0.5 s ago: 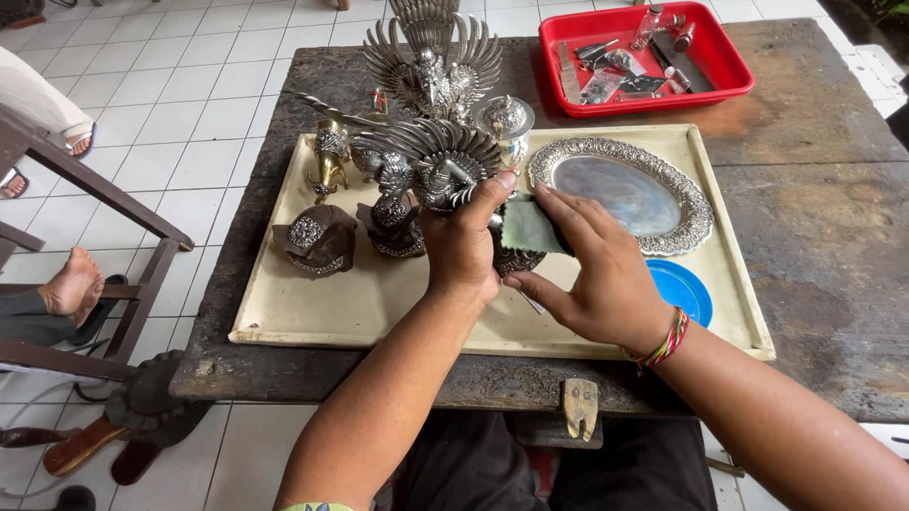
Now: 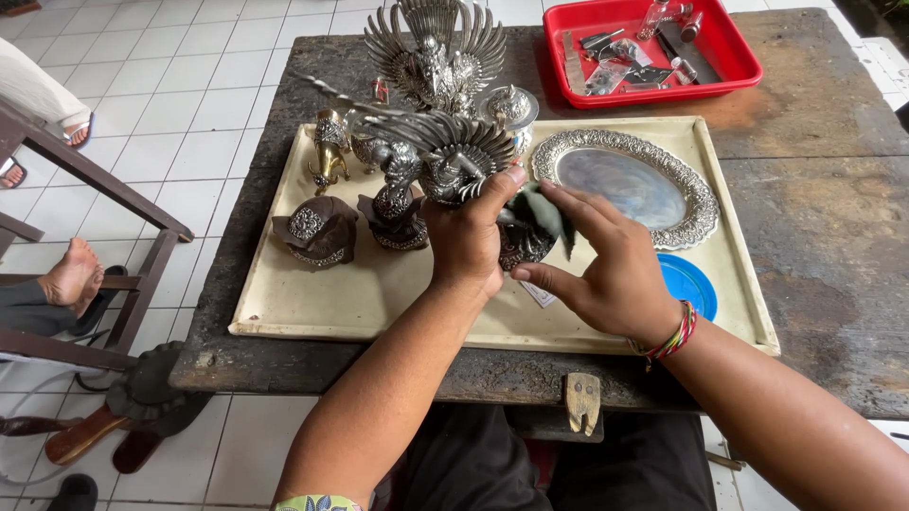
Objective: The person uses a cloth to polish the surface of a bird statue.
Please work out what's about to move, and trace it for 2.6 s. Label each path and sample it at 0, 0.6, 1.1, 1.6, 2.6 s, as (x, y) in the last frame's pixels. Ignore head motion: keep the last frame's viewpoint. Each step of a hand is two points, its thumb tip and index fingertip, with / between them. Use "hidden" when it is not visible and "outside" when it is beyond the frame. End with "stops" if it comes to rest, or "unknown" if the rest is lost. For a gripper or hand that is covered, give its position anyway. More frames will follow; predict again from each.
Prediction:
green polishing cloth: (540, 214) (530, 246) (527, 237) (516, 232) (534, 228)
left hand: (528, 172)/(493, 151) (520, 166)/(501, 155) (518, 170)/(504, 163) stops
right hand: (517, 270)/(543, 190) (513, 275)/(533, 217) (511, 281)/(535, 208) (507, 280)/(531, 211) (527, 286)/(544, 199)

